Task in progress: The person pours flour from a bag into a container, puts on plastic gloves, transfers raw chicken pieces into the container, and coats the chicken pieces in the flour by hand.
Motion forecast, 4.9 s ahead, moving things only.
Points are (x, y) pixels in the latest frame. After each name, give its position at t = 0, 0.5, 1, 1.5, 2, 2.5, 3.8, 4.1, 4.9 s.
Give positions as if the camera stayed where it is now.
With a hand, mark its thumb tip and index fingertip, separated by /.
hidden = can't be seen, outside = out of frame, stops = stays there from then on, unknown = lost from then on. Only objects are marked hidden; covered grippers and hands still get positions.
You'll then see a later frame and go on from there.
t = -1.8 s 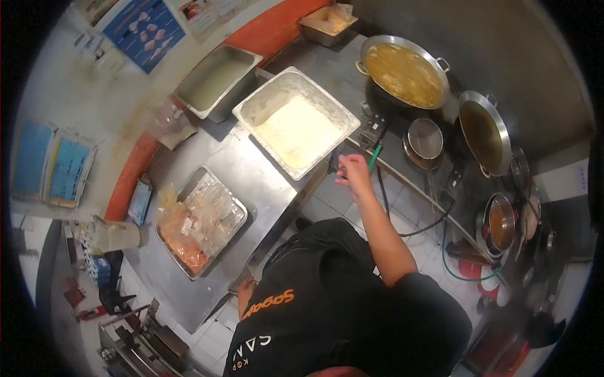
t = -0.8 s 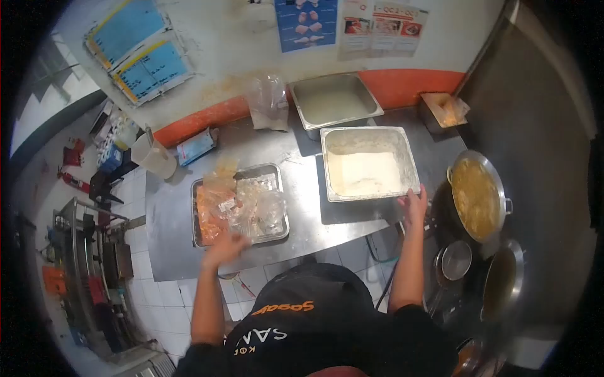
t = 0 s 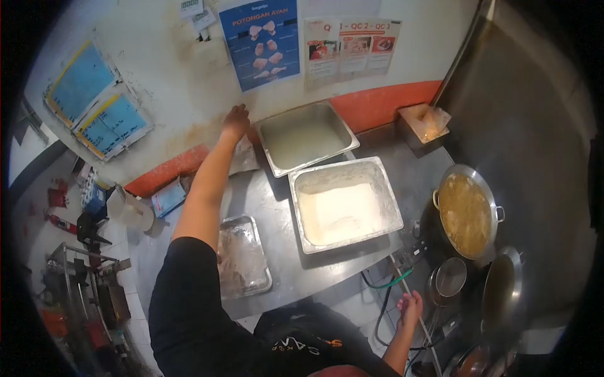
clear plastic flour bag: (243, 151) (216, 146) (299, 203) (356, 204) (350, 180) (359, 190) (358, 179) (358, 176) (369, 182)
left hand: (246, 124)/(245, 123) (206, 125)/(209, 122) (278, 141)/(288, 139) (351, 167)/(355, 166) (366, 147)/(372, 146) (333, 160)/(339, 154) (321, 204)/(317, 198) (321, 202)/(318, 196) (328, 197)/(325, 191)
right hand: (409, 296)/(414, 292) (382, 270)/(387, 262) (351, 237)/(357, 220) (391, 201)/(392, 196) (373, 192)/(368, 185) (397, 182)/(394, 181) (409, 156)/(407, 153) (406, 153)/(403, 151) (421, 170)/(419, 169)

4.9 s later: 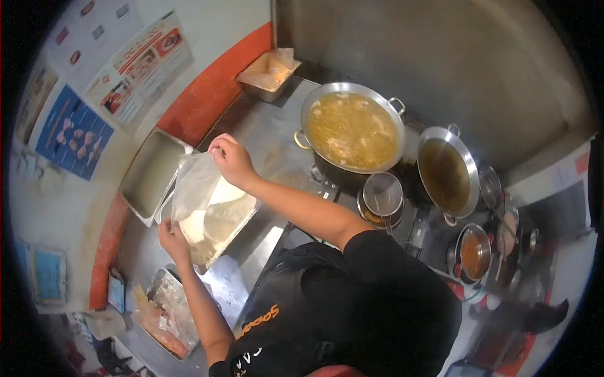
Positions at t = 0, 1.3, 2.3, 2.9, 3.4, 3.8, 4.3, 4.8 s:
clear plastic flour bag: (195, 187) (200, 214) (194, 213) (195, 213) (196, 212) (197, 209) (193, 213) (189, 217)
long-handled mesh strainer: (382, 195) (382, 195) (407, 111) (389, 138) (360, 142) (382, 134) (389, 115) (380, 101)
left hand: (176, 224)/(172, 220) (161, 233)/(156, 224) (156, 240)/(149, 231) (156, 239)/(150, 231) (156, 235)/(151, 226) (156, 229)/(152, 222) unknown
right hand: (215, 149)/(213, 149) (381, 244)/(380, 251) (412, 160)/(410, 158) (398, 169)/(399, 170) (387, 164)/(386, 165) (408, 171)/(408, 173) (414, 154)/(415, 157) (400, 140)/(399, 143)

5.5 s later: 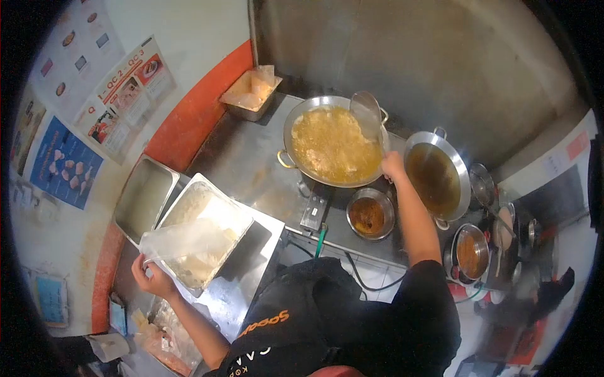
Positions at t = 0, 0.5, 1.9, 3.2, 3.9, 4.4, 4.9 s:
clear plastic flour bag: (182, 241) (186, 240) (180, 242) (185, 235) (142, 235) outside hidden
long-handled mesh strainer: (366, 115) (348, 132) (324, 146) (381, 214) (373, 208) stops
left hand: (147, 264)/(142, 256) (148, 260)/(142, 252) (145, 263)/(139, 256) (146, 254)/(139, 250) (108, 253)/(107, 250) unknown
right hand: (385, 160)/(382, 160) (377, 197)/(372, 189) (368, 218)/(364, 209) (368, 283)/(368, 276) (370, 253)/(372, 251) (286, 246)/(284, 240) (264, 354)/(265, 348)

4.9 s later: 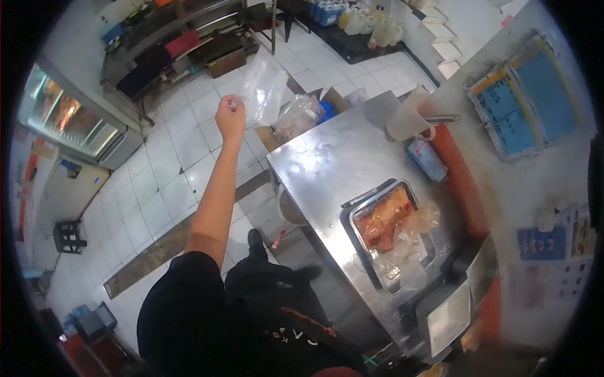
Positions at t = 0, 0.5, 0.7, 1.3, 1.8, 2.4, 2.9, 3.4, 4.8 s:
clear plastic flour bag: (263, 87) (293, 94) (304, 99) (307, 110) (312, 118) (316, 110) hidden hidden hidden
left hand: (241, 101)/(238, 99) (272, 95)/(271, 95) (284, 103)/(283, 103) (307, 122)/(313, 112) (313, 127)/(319, 121) (307, 111)/(311, 110) (277, 174)/(282, 176) (198, 308)/(209, 319) (307, 330)/(302, 327)
right hand: (343, 323)/(344, 322) (326, 197)/(328, 191) (329, 150)/(333, 148) (338, 151)/(345, 155) (336, 147)/(345, 156) (335, 152)/(343, 155) (293, 213)/(305, 223) (177, 326)/(183, 322) (200, 359)/(199, 359)

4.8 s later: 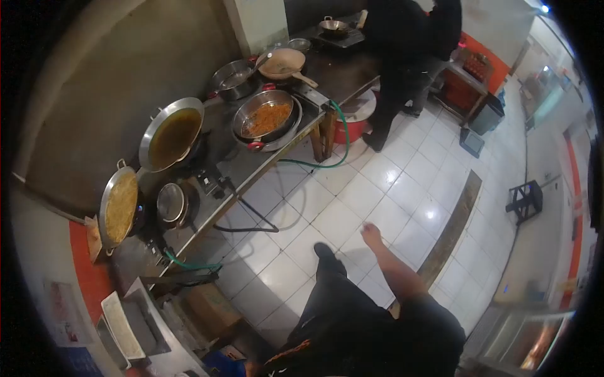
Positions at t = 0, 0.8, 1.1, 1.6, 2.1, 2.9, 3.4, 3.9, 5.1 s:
pink-handled knife: hidden hidden (312, 114) (300, 112) (158, 291) (169, 353) (162, 365) stops
left hand: (242, 326)/(248, 324) (273, 241)/(275, 247) (277, 246)/(279, 252) (269, 265)/(270, 270) (278, 367)/(279, 367) outside outside outside outside
right hand: (362, 231)/(364, 226) (304, 108)/(303, 107) (315, 115)/(316, 115) (312, 124)/(307, 125) (187, 314)/(176, 308) (173, 347)/(171, 347) outside outside outside

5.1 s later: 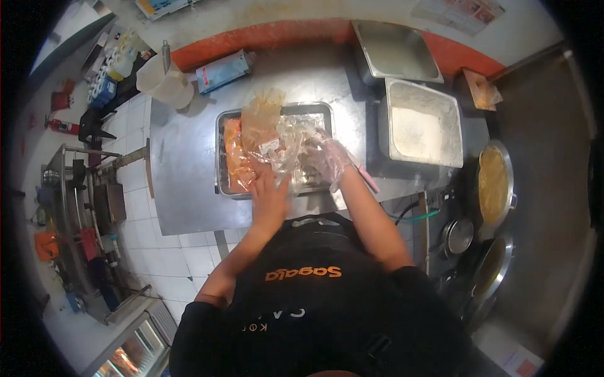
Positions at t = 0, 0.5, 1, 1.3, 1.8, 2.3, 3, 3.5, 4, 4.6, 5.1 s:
left hand: (288, 189)/(285, 178) (268, 165)/(267, 160) (289, 145)/(285, 148) (299, 153)/(304, 158) (302, 173)/(306, 157) (302, 161)/(306, 148) (316, 150)/(320, 141) (313, 152)/(314, 143) (306, 137)/(315, 135) (300, 131)/(312, 132) (366, 188)/(366, 176)
right hand: (322, 160)/(304, 148) (318, 172)/(323, 158) (339, 171)/(340, 165) (325, 161)/(338, 148) (310, 159)/(328, 137) (312, 160)/(321, 142) (318, 162)/(332, 145) (320, 154)/(329, 140) (315, 158)/(323, 139) (301, 178)/(301, 149) (393, 234)/(400, 217)

